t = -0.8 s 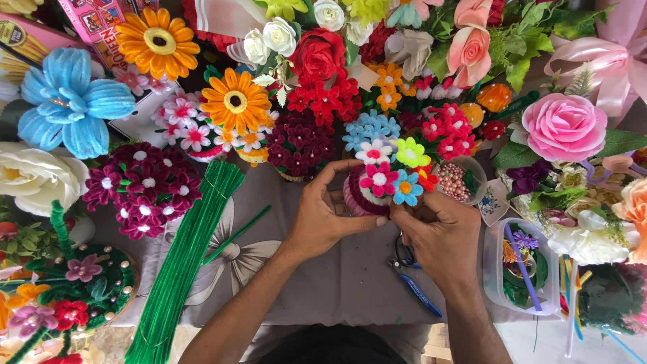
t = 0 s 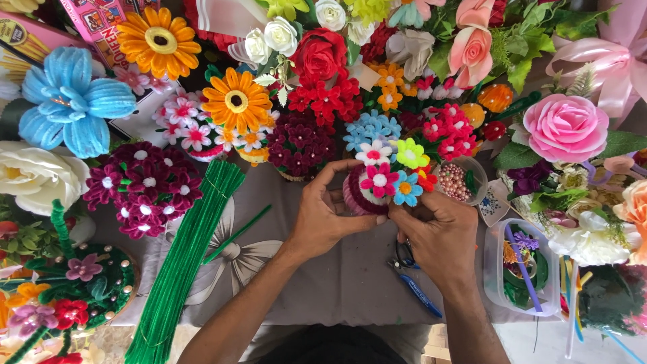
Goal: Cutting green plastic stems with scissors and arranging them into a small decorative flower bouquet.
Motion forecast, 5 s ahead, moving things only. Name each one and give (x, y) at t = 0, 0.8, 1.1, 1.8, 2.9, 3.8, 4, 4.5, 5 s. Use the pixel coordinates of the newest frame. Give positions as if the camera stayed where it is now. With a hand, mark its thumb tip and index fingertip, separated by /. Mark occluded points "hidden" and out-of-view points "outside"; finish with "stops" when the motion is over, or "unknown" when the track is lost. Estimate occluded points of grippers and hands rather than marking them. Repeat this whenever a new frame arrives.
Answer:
right hand: (390, 203)/(397, 220) (393, 199)/(397, 211) (390, 199)/(395, 201) (393, 207)/(391, 202) (399, 222)/(397, 201) (393, 212)/(396, 205) (394, 212)/(396, 205) (394, 217)/(386, 208) (403, 219)/(386, 205)

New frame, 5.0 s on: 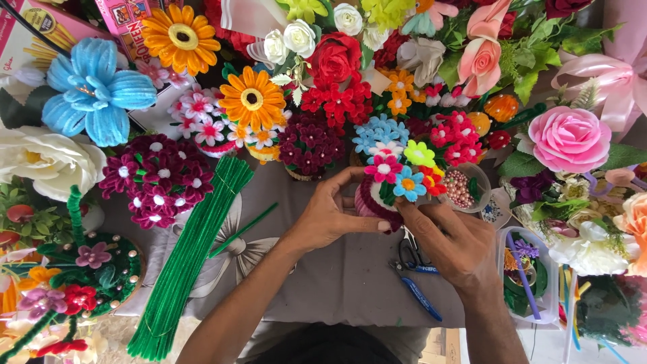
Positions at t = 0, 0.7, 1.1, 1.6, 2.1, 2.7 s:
small maroon pot of multicolored pipe-cleaner flowers: (394, 183) (394, 186) (367, 179) (371, 174) (368, 170) (377, 179)
left hand: (386, 227)/(380, 175) (379, 227)/(383, 174) (343, 215)/(359, 184) (343, 208)/(358, 163) (347, 211)/(354, 155) (353, 215)/(363, 161)
right hand: (411, 219)/(395, 205) (394, 221)/(395, 207) (413, 235)/(417, 228) (377, 230)/(403, 185) (382, 222)/(401, 182) (332, 246)/(328, 240)

